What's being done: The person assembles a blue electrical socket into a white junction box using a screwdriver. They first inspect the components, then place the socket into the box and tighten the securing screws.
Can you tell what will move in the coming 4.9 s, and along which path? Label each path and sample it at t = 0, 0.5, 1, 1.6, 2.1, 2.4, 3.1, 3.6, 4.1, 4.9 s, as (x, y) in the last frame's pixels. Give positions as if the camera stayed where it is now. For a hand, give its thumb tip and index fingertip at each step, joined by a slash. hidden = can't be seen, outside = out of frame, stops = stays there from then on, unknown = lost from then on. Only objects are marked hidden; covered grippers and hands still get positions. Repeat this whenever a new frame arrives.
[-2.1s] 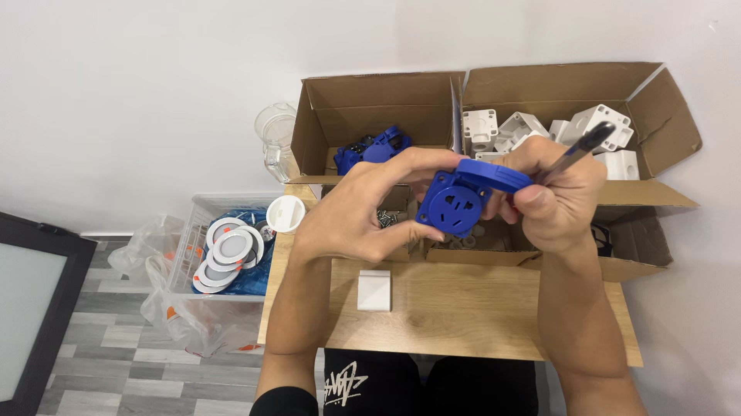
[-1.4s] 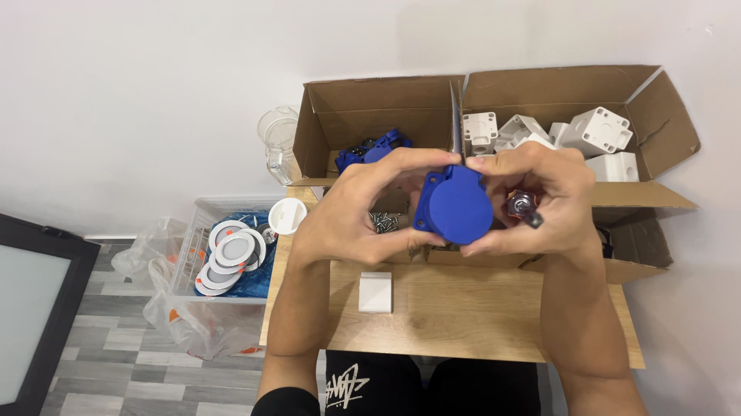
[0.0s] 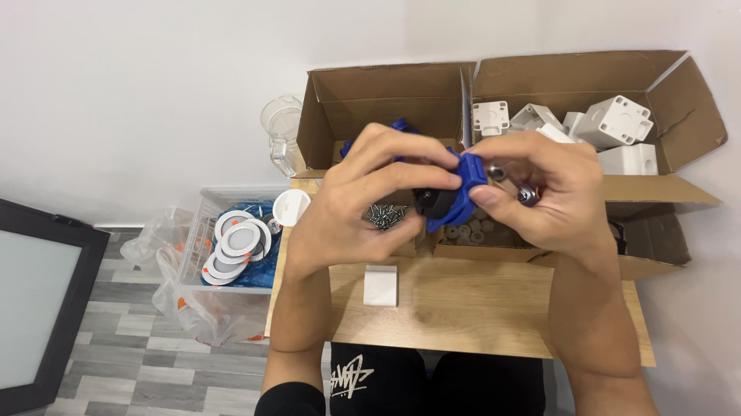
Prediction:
blue flip-lid socket: (452, 194) (443, 181) (448, 166) (372, 138) (383, 143) (395, 142) (402, 150) (402, 150) (402, 150) hidden
empty white junction box: (381, 285) (381, 285) (381, 285) (381, 285) (381, 285) (381, 285) (388, 285) (470, 249) (483, 214) (492, 202)
orange-handled screwdriver: (527, 194) (536, 201) (548, 182) (508, 190) (516, 191) (525, 192) (624, 206) (644, 191) (564, 199) (557, 208)
left hand: (421, 197)/(452, 183) (457, 213)/(451, 143) (451, 193)/(469, 165) (400, 153)/(385, 109) (385, 161)/(383, 130) (399, 147)/(399, 122) (385, 314)/(402, 280) (481, 301)/(477, 221) (484, 220)/(489, 164) (457, 240)/(477, 202)
right hand: (474, 186)/(473, 159) (479, 196)/(481, 146) (492, 175)/(488, 143) (453, 179)/(468, 214) (468, 178)/(485, 225) (476, 175)/(499, 228) (729, 160)/(633, 216) (649, 142)/(570, 148) (536, 216)/(482, 147) (550, 245)/(493, 137)

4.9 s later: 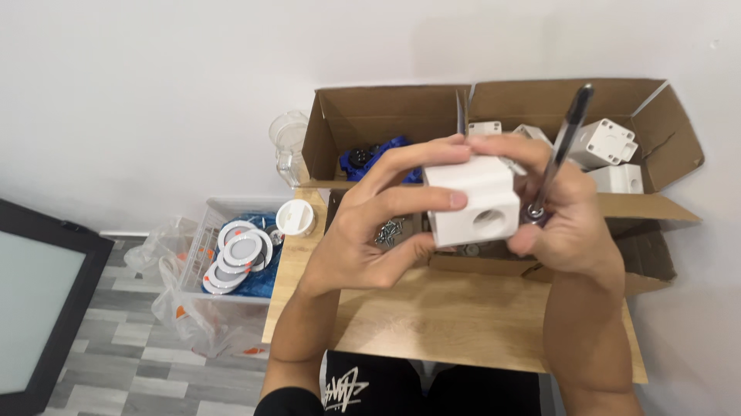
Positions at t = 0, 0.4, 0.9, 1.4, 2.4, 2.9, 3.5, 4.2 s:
empty white junction box: (471, 201) (468, 186) (471, 185) (464, 189) (460, 175) (453, 164) (438, 154) (515, 110)
orange-handled screwdriver: (535, 211) (547, 217) (544, 208) (539, 206) (547, 193) (547, 193) (529, 198) (571, 141)
left hand: (441, 236)/(459, 201) (449, 240)/(441, 144) (453, 230)/(459, 181) (449, 236)/(438, 237) (446, 206)/(438, 155) (463, 209)/(431, 118) (438, 187)/(436, 165) (447, 175)/(431, 131)
right hand: (526, 244)/(479, 147) (477, 243)/(510, 137) (510, 219)/(500, 128) (480, 222)/(484, 148) (507, 201)/(505, 116) (483, 196)/(495, 124) (476, 201)/(479, 115) (535, 117)/(535, 82)

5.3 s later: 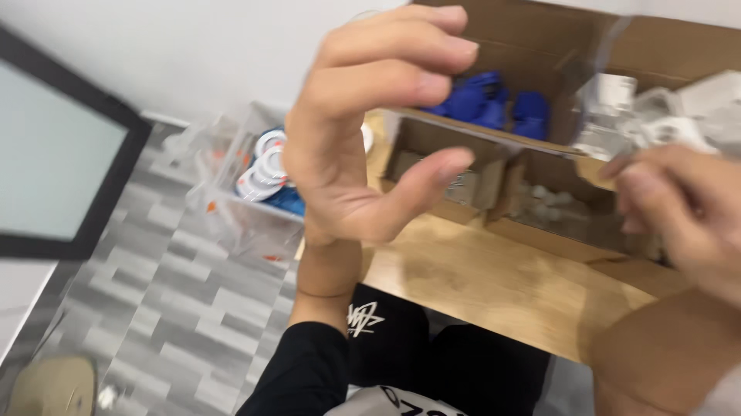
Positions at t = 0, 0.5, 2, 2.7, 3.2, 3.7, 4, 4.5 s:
orange-handled screwdriver: hidden (396, 246) (472, 261) (481, 263) stops
white junction box with blue socket fitted: hidden hidden (349, 187) (327, 193) (273, 196) (446, 298) (467, 302) (468, 304)
left hand: (461, 150)/(429, 91) (211, 94)/(203, 80) (356, 198)/(355, 179) (341, 197)/(326, 182) (300, 208)/(265, 181) (467, 324)/(457, 279) (487, 323)/(482, 284) (486, 322)/(483, 283)
right hand: (633, 170)/(610, 181) (393, 255)/(415, 256) (469, 264)/(475, 256) (501, 339)/(512, 329) (504, 342)/(510, 337) (470, 332)/(480, 316) (472, 302)/(482, 294) (484, 313)/(473, 292)

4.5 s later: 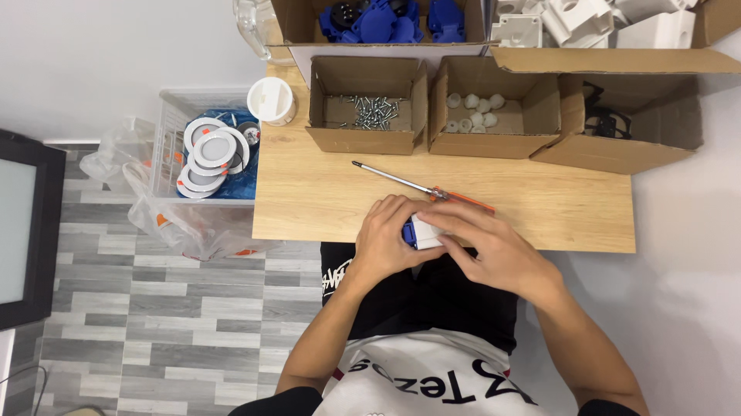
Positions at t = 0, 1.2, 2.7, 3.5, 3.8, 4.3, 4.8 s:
white plastic cable gland: hidden hidden hidden (445, 227) (449, 221) (456, 211) (463, 201)
right hand: (436, 234)/(420, 217) (444, 243)/(424, 226) (443, 238)/(420, 233) (438, 238)/(431, 225) (445, 237)/(428, 240) (447, 239)/(425, 244) (470, 224)/(451, 213)

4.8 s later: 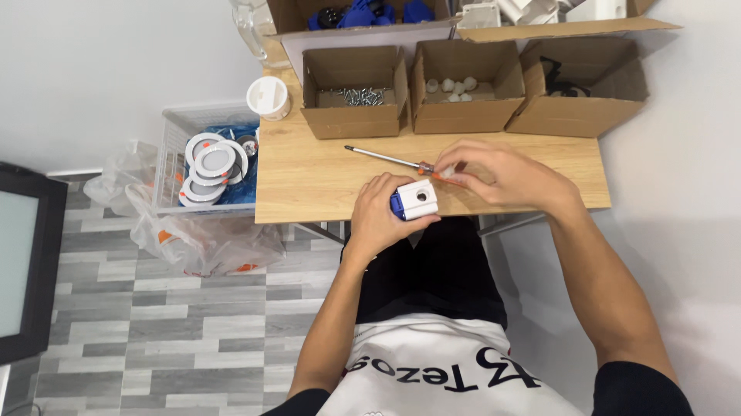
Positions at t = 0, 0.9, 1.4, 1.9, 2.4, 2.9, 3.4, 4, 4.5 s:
orange-handled screwdriver: (417, 165) (417, 165) (425, 167) (519, 181) (522, 211) (516, 214) (516, 210) stops
white junction box with blue socket fitted: (415, 201) (420, 194) (399, 179) (403, 167) (413, 168) stops
white plastic cable gland: (447, 172) (460, 113) (468, 79) stops
left hand: (435, 220)/(415, 183) (421, 205)/(434, 192) (402, 207)/(404, 168) (420, 196)/(397, 163) (434, 190)/(411, 152) stops
right hand: (452, 180)/(434, 171) (494, 110)/(484, 100) (450, 176)/(445, 161) (557, 193)/(564, 181) (571, 214)/(575, 206) (567, 217)/(561, 212) (549, 221)/(557, 206) (549, 214)/(549, 201) (555, 197)/(542, 200)

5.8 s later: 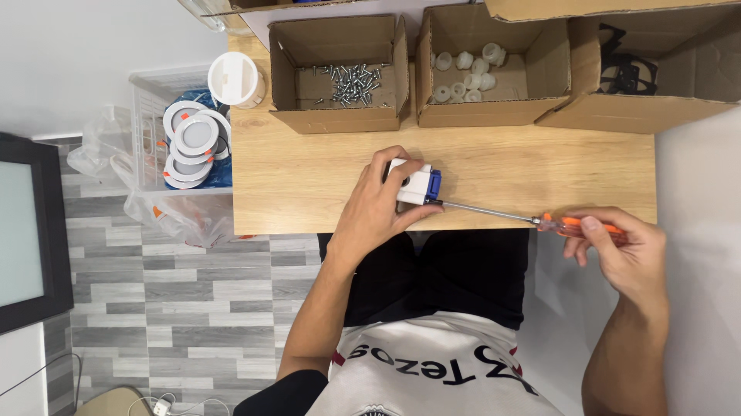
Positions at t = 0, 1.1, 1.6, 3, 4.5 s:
orange-handled screwdriver: (536, 221) (542, 220) (542, 221) (491, 210) (563, 215)
small metal screw: hidden hidden (441, 203) (393, 160) hidden
left hand: (441, 210)/(418, 163) (439, 209)/(418, 163) (439, 210)/(419, 162) (373, 180)/(405, 147) (443, 203)/(441, 152)
right hand: (586, 217)/(570, 218) (581, 242)/(597, 230) (583, 238)/(589, 225) (528, 239)/(534, 224) (627, 228)/(618, 223)

